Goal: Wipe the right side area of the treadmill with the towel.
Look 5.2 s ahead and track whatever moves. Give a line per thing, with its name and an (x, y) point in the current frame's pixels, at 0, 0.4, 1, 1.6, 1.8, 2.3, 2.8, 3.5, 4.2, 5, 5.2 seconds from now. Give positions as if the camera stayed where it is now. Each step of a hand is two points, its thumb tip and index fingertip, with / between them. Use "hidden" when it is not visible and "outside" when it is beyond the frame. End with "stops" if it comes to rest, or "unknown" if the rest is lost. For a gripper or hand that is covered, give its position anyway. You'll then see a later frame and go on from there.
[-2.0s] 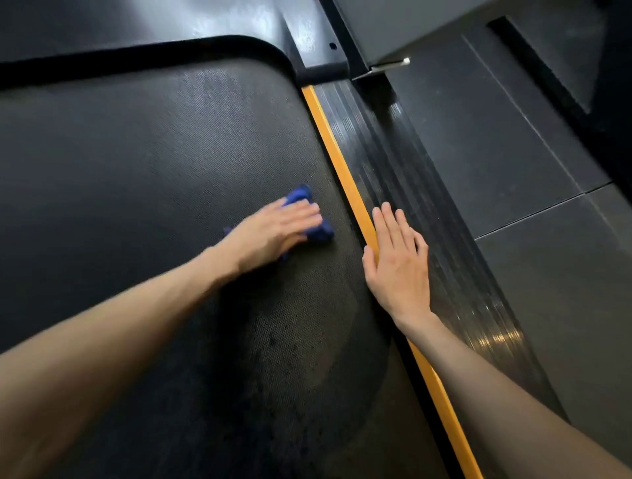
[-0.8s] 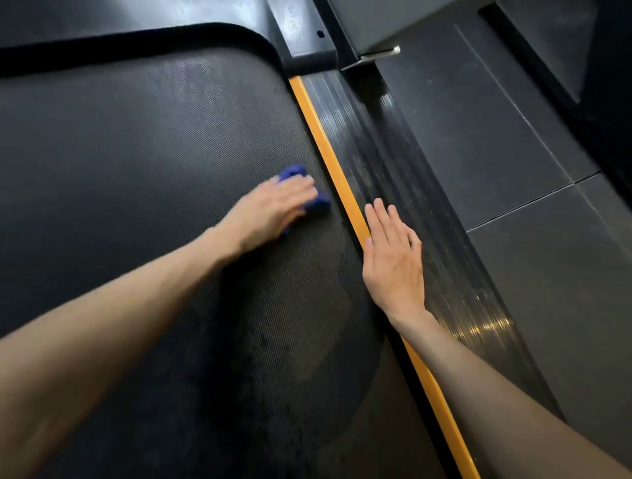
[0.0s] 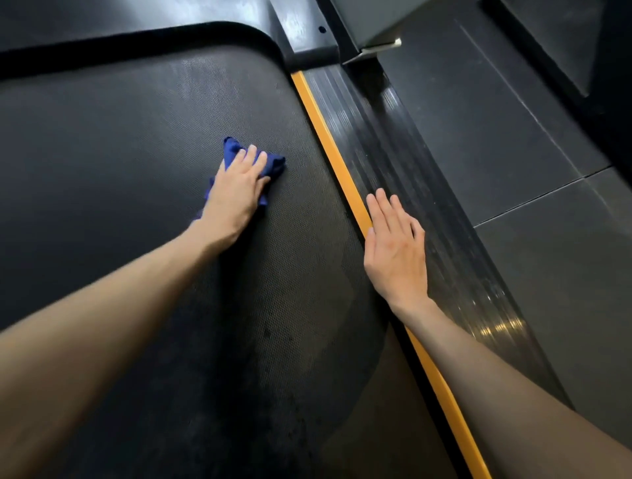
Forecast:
blue towel: (245, 173) (314, 308) (335, 325) (303, 332) (254, 293) (269, 314) (294, 368) (353, 369) (348, 282) (339, 328) (288, 200)
left hand: (260, 178)/(256, 156) (314, 328)/(337, 306) (349, 351)/(358, 322) (318, 348)/(325, 312) (259, 311)/(268, 278) (270, 329)/(281, 300) (298, 398)/(321, 370) (355, 399)/(379, 384) (345, 300)/(365, 288) (338, 359)/(361, 344) (300, 214)/(300, 203)

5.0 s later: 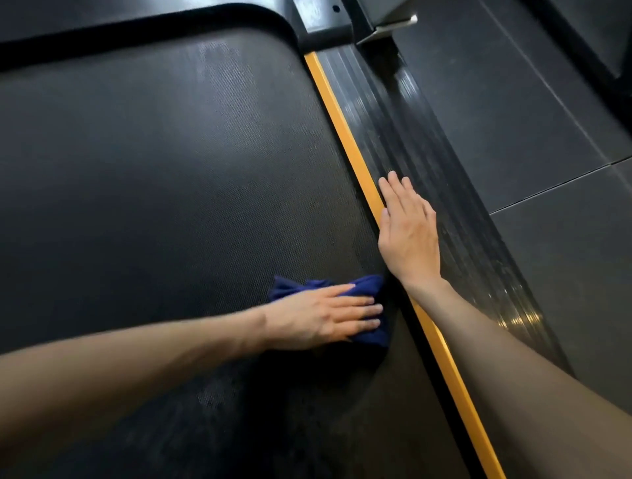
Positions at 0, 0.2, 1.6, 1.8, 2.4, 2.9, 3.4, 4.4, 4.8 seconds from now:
blue towel: (348, 306) (300, 181) (319, 336) (317, 332) (165, 397) (133, 447) (148, 368) (163, 347) (154, 473)
left hand: (346, 334)/(369, 321) (312, 195)/(311, 185) (299, 308)/(301, 264) (214, 328)/(200, 287) (101, 389)/(83, 357) (8, 449)/outside outside outside outside
right hand: (386, 208)/(386, 178) (386, 207)/(386, 176) (366, 282)/(355, 251) (301, 316)/(340, 283) (168, 437)/(132, 418) (167, 432)/(140, 417) (183, 352)/(149, 336) (189, 326)/(171, 309) (189, 451)/(153, 443)

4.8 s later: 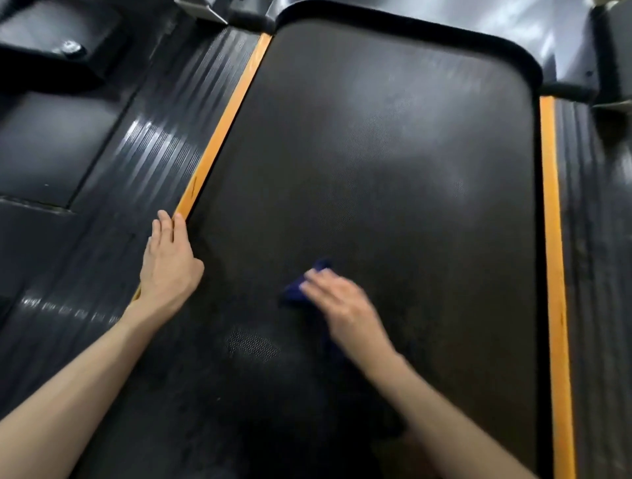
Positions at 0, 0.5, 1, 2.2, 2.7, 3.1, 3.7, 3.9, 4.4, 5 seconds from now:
blue towel: (316, 298) (391, 264) (337, 234) (229, 214) (245, 190) (228, 225) (235, 200) (206, 234) (237, 182) (239, 207)
left hand: (177, 261)/(169, 212) (178, 261)/(171, 212) (155, 264)/(171, 209) (154, 254)/(158, 206) (155, 258)/(159, 206) (157, 260)/(159, 208) (160, 267)/(162, 210) (159, 266)/(162, 211) (157, 265)/(160, 210) (146, 274)/(148, 236)
right hand: (329, 306)/(308, 286) (407, 267)/(396, 245) (350, 215)/(349, 200) (224, 209)/(218, 205) (239, 176)/(232, 169) (220, 218)/(212, 211) (230, 194)/(232, 185) (201, 234)/(204, 232) (241, 179)/(234, 170) (237, 203)/(233, 197)

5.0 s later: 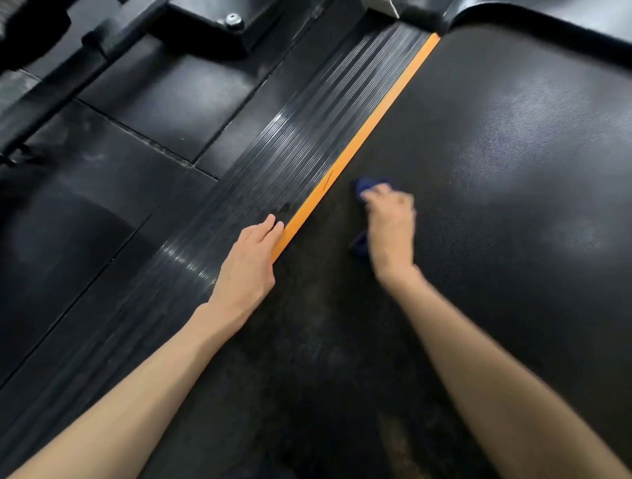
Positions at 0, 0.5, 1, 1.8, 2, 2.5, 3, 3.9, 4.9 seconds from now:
blue towel: (369, 215) (324, 270) (295, 336) (412, 214) (285, 321) (284, 330) (330, 314) (433, 290) (313, 322)
left hand: (266, 254)/(277, 219) (255, 278)/(263, 246) (250, 279)/(264, 242) (250, 269)/(267, 237) (246, 272)/(264, 233) (244, 273)/(265, 233) (250, 279)/(265, 240) (260, 291)/(264, 242) (246, 290)/(267, 238)
right hand: (365, 209)/(359, 201) (323, 266)/(315, 256) (287, 336)/(275, 327) (416, 204)/(408, 194) (271, 325)/(258, 321) (290, 343)/(264, 336) (339, 319)/(322, 301) (434, 286)/(423, 273) (321, 326)/(306, 307)

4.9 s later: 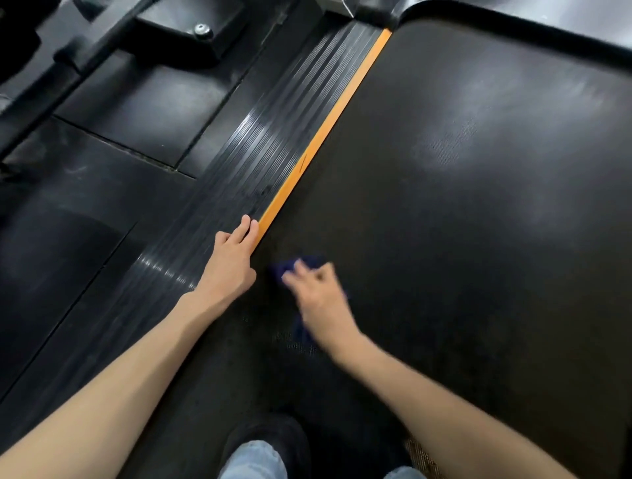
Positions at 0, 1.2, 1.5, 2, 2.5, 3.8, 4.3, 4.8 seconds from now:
blue towel: (301, 288) (423, 297) (430, 293) (481, 298) (456, 316) (488, 268) (538, 277) (588, 310)
left hand: (238, 264)/(253, 217) (321, 249)/(337, 211) (347, 244)/(366, 209) (382, 243)/(401, 207) (386, 241)/(402, 205) (428, 247)/(453, 212) (504, 261)/(529, 236) (611, 307)/(587, 298)
right hand: (309, 291)/(294, 276) (439, 303)/(420, 281) (445, 299)/(435, 275) (478, 296)/(478, 292) (456, 301)/(452, 302) (496, 259)/(487, 241) (585, 259)/(593, 253) outside

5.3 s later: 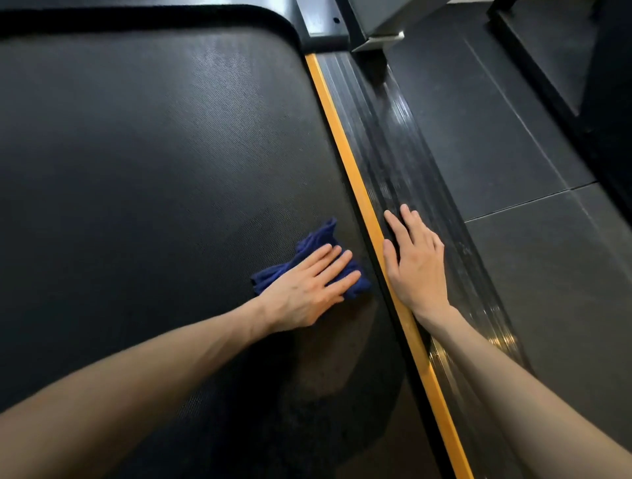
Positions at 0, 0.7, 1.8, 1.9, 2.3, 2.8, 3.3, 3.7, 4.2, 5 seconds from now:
blue towel: (314, 263) (321, 284) (350, 301) (359, 323) (315, 237) (367, 414) (376, 409) (353, 329) (305, 285) (348, 367)
left hand: (340, 300)/(352, 276) (320, 312)/(344, 302) (355, 329)/(365, 314) (358, 362)/(373, 349) (329, 245)/(336, 220) (359, 446)/(380, 431) (367, 444)/(394, 438) (366, 358)/(381, 338) (327, 296)/(324, 278) (340, 396)/(360, 371)
right hand: (388, 238)/(390, 210) (388, 237)/(392, 211) (395, 236)/(393, 211) (392, 237)/(390, 211) (425, 303)/(425, 269) stops

